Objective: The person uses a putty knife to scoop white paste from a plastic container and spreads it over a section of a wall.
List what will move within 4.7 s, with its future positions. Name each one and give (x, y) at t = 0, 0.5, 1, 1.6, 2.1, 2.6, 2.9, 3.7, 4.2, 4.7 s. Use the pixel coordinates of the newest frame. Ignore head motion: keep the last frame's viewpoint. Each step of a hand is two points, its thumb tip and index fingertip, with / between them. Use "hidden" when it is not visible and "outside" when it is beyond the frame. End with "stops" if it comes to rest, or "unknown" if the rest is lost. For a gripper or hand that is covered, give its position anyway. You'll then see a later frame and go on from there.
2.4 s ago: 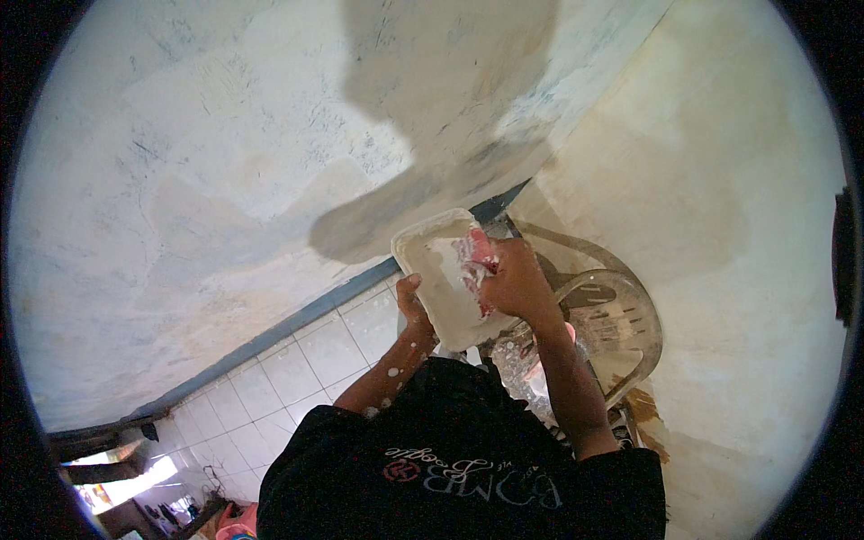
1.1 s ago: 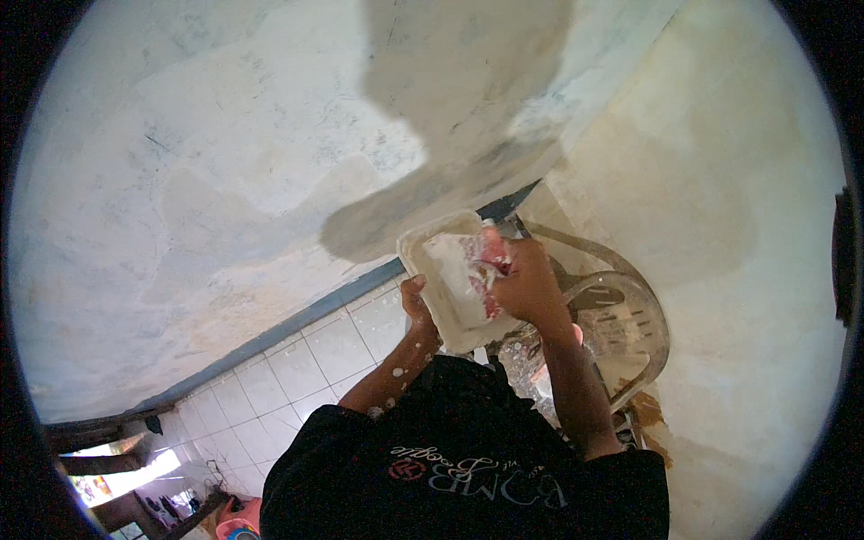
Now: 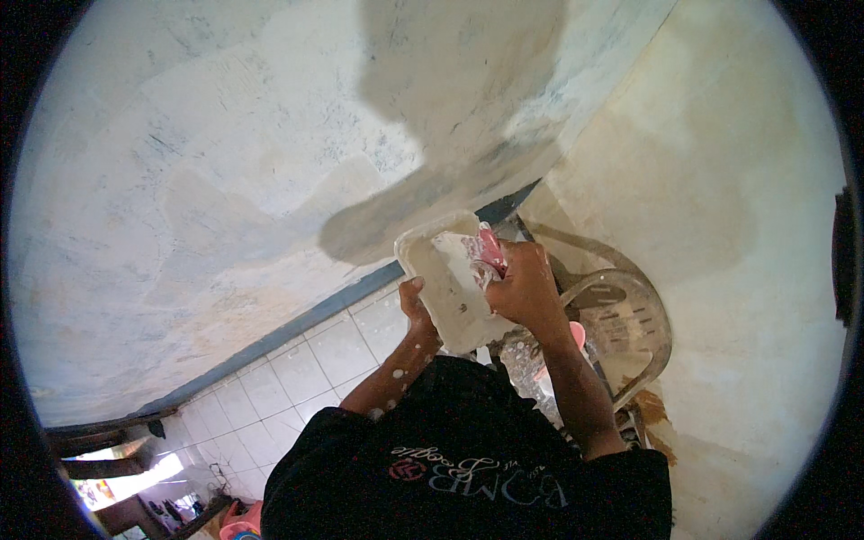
white rectangular plastic container: (455, 283) (454, 284) (453, 284) (457, 275) (459, 265) (458, 271) (458, 276) (455, 283) stops
red-handled putty knife: (483, 266) (493, 256) (492, 255) (492, 243) (442, 262) (483, 247) (491, 248) (484, 262) (490, 264) (483, 267)
right hand: (491, 271)/(492, 262) (495, 265)/(501, 256) (495, 264)/(498, 255) (495, 253)/(491, 235) (445, 282)/(451, 263) (492, 253)/(487, 243) (495, 253)/(500, 241) (493, 267)/(495, 259) (499, 263)/(503, 257) (491, 271)/(494, 259)

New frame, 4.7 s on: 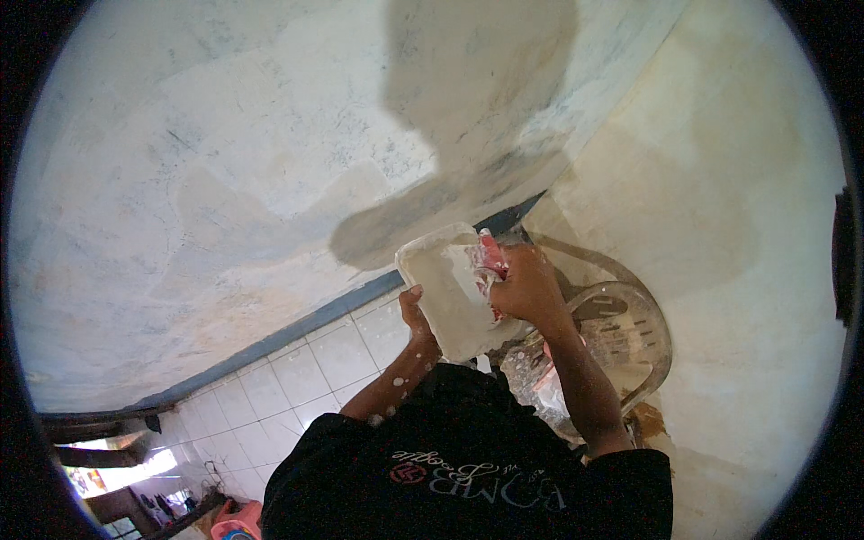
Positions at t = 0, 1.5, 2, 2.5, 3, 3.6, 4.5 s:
red-handled putty knife: (486, 273) (481, 272) (470, 276) (472, 274) (475, 271) (477, 269) (466, 271)
right hand: (494, 278)/(498, 266) (489, 280)/(491, 266) (480, 288)/(480, 274) (480, 275)/(486, 269) (480, 274)/(488, 266) (479, 273)/(487, 262) (477, 276)/(480, 264)

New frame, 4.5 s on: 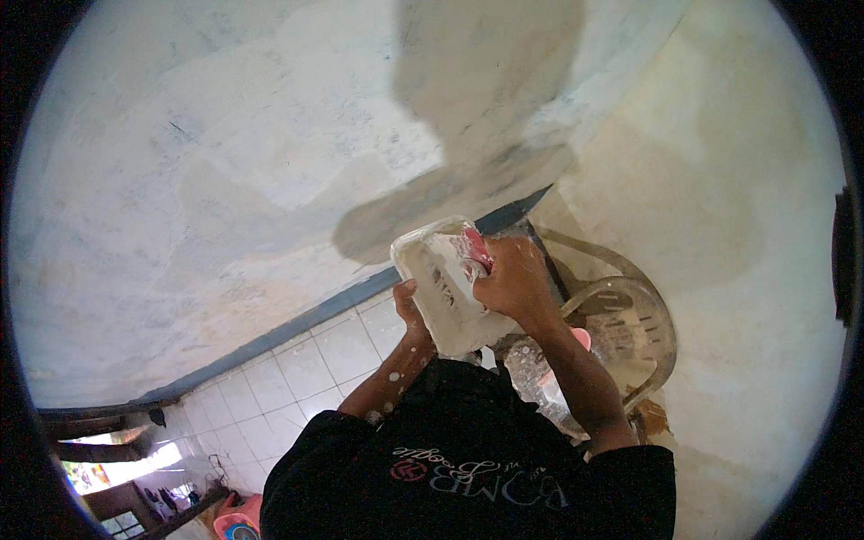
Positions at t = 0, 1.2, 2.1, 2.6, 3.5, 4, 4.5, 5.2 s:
red-handled putty knife: (471, 265) (467, 275) (467, 269) (472, 268) (476, 263) (465, 271) (497, 261) (491, 260)
right hand: (481, 270)/(484, 257) (474, 280)/(483, 269) (470, 273)/(478, 261) (476, 264)/(483, 255) (482, 276)/(482, 248) (472, 281)/(475, 262) (498, 270)/(505, 262) (493, 263)/(501, 256)

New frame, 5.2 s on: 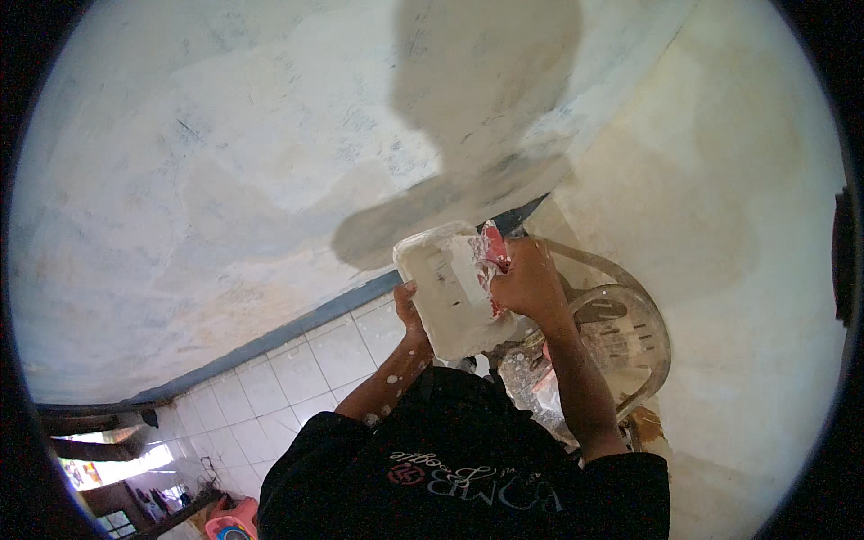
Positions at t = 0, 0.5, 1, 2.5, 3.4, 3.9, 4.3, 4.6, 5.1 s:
red-handled putty knife: (487, 267) (469, 276) (463, 278) (505, 260) (491, 265) (476, 272) (479, 270) (478, 276) (492, 266)
right hand: (490, 270)/(497, 263) (478, 285)/(482, 271) (470, 287)/(475, 273) (514, 264)/(519, 253) (494, 272)/(498, 269) (489, 282)/(491, 268) (491, 275)/(495, 264) (484, 279)/(483, 269) (499, 269)/(502, 260)

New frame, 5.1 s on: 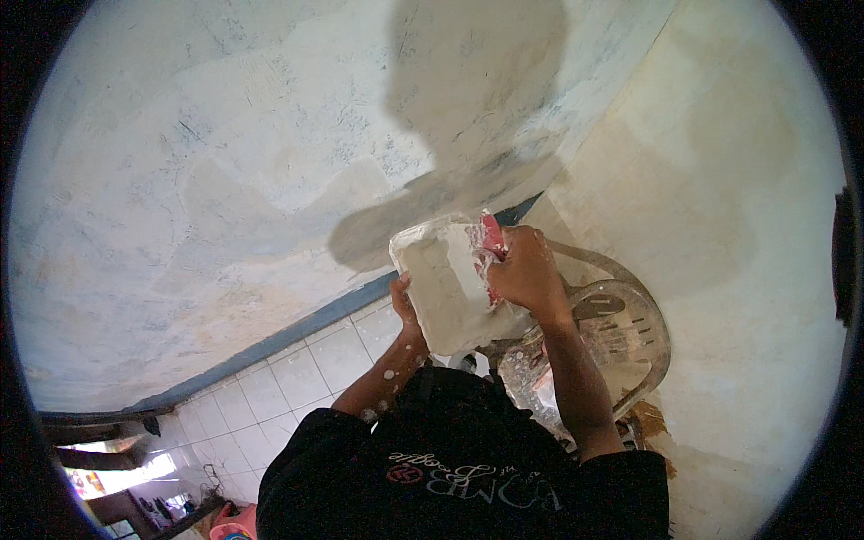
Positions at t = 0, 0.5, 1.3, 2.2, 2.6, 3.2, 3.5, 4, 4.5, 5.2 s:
red-handled putty knife: (485, 258) (481, 253) (452, 267) (465, 263) (482, 249) (448, 249) (435, 258) (469, 252) (469, 258) (454, 267)
right hand: (492, 260)/(494, 253) (485, 258)/(492, 256) (461, 263)/(467, 257) (471, 272)/(475, 261) (485, 262)/(486, 246) (460, 263)/(461, 237) (448, 274)/(449, 256) (475, 253)/(484, 247) (476, 260)/(481, 251) (467, 264)/(469, 255)

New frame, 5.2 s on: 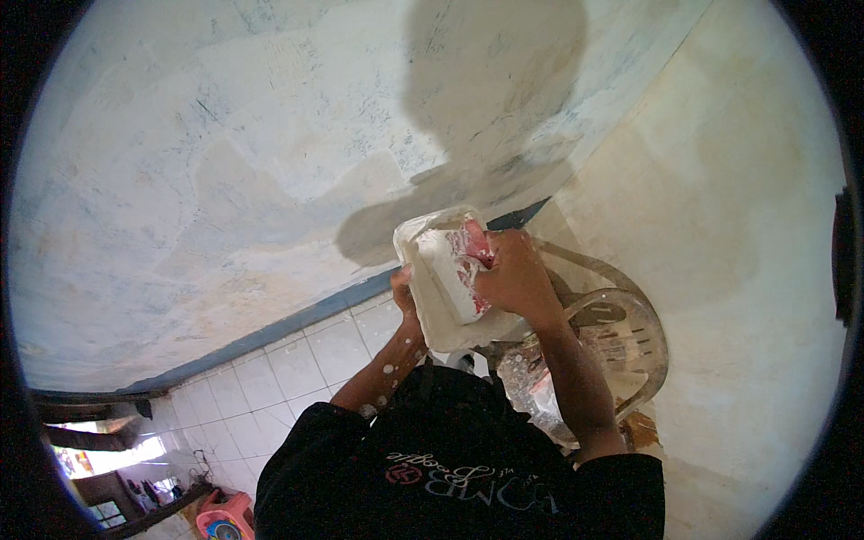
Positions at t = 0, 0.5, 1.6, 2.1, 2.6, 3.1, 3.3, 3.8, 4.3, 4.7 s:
white rectangular plastic container: (455, 279) (453, 278) (453, 276) (452, 275) (440, 276) (421, 280) stops
red-handled putty knife: (467, 267) (479, 257) (476, 248) (468, 244) (458, 251) (446, 260) (424, 260) (444, 255) (440, 262) (428, 264)
left hand: (408, 269)/(440, 238) (401, 267)/(425, 236) (407, 267)/(441, 242) (408, 267)/(438, 241) (391, 274)/(419, 236) (376, 278)/(404, 245) (376, 278)/(402, 241) (367, 279)/(395, 243) (373, 279)/(396, 243) (373, 278)/(404, 247)
right hand: (480, 266)/(483, 256) (486, 262)/(489, 252) (483, 259)/(487, 239) (475, 264)/(480, 236) (462, 250)/(467, 232) (456, 270)/(455, 252) (437, 271)/(436, 251) (445, 259)/(454, 249) (449, 273)/(451, 259) (429, 262)/(439, 256)

